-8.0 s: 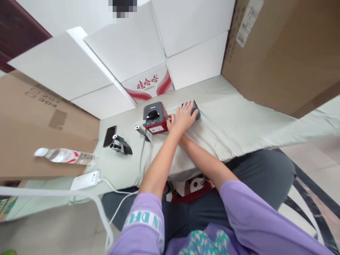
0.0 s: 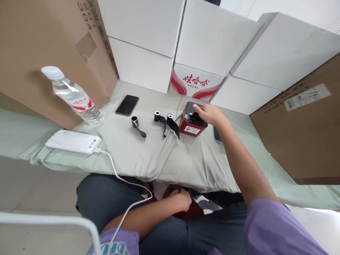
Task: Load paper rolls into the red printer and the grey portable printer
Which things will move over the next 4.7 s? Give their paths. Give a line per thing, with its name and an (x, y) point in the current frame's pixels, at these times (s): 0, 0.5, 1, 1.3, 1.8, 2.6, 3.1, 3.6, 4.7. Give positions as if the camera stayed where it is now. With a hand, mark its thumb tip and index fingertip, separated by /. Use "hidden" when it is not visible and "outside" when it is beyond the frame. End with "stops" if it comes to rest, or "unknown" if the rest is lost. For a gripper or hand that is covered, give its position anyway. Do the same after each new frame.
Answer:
grey portable printer: (217, 133) (222, 131) (224, 133) (223, 134) (226, 131) (231, 131) stops
black paper roll with beige core: (158, 117) (158, 117) (158, 117) (158, 117) (158, 117) (158, 117) (158, 117) (201, 140) (211, 144)
left hand: (188, 211)/(187, 205) (183, 210)/(181, 202) stops
right hand: (191, 105)/(200, 118) (223, 124)/(231, 119) (214, 127)/(217, 129) (214, 126)/(220, 125) (220, 124)/(228, 117) (218, 106)/(217, 103) (158, 118)/(156, 113) (200, 147)/(204, 138) (212, 150)/(212, 144)

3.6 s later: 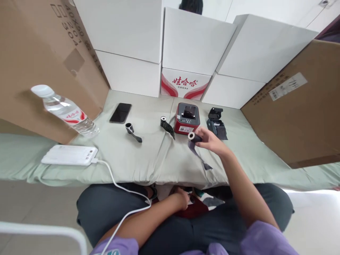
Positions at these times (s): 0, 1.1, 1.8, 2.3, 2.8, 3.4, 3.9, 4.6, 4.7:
black paper roll with beige core: (194, 138) (205, 140) (189, 153) (190, 155) (190, 157) (186, 158) (186, 155) (220, 119) (218, 119)
white-ended paper roll with black tail: (215, 121) (215, 121) (216, 121) (216, 121) (219, 94) (149, 126) stops
left hand: (188, 208)/(187, 202) (198, 209)/(198, 209) (189, 154)/(189, 149) (191, 156)/(190, 152) (192, 157)/(191, 153) (190, 157)/(188, 153) (182, 149)/(180, 150) (185, 149)/(185, 151) (185, 149)/(185, 152)
right hand: (195, 145)/(197, 136) (206, 146)/(206, 140) (206, 133)/(202, 129) (217, 126)/(216, 123) (217, 95)/(219, 95) (149, 125)/(147, 119) (185, 158)/(181, 155) (222, 120)/(218, 117) (219, 120)/(216, 117)

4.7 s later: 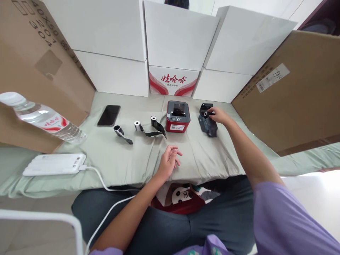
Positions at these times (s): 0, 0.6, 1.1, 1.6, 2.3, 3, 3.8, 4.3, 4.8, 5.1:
thin black paper roll with dark core: (119, 131) (119, 131) (119, 131) (119, 131) (119, 131) (119, 131) (119, 131) (119, 131) (119, 131) (126, 126)
black paper roll: hidden hidden hidden hidden hidden hidden (188, 107) (188, 108) (173, 119) (158, 129)
left hand: (176, 148)/(177, 150) (177, 150)/(179, 151) (177, 150)/(181, 154) (178, 150)/(182, 155) (182, 151)/(184, 155) (165, 124)/(168, 116) (171, 111)/(171, 112) (170, 111)/(170, 109) unknown
right hand: (210, 116)/(206, 113) (208, 118)/(205, 116) (211, 107)/(209, 107) (209, 115)/(210, 122) (195, 121)/(195, 115) (190, 116)/(186, 110) stops

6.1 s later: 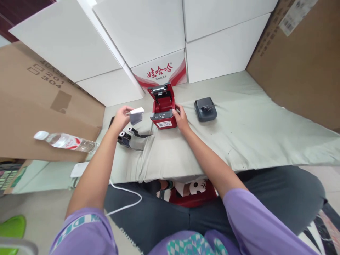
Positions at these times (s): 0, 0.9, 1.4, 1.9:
thin black paper roll with dark core: (135, 115) (152, 109) (162, 106) hidden

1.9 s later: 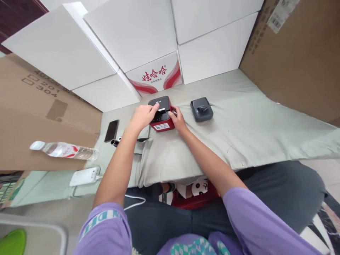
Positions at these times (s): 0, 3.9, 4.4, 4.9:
black paper roll with beige core: hidden (200, 102) (177, 71) (134, 121)
left hand: (159, 104)/(157, 114) (197, 107)/(198, 104) (170, 81)/(166, 76) (135, 110)/(128, 117)

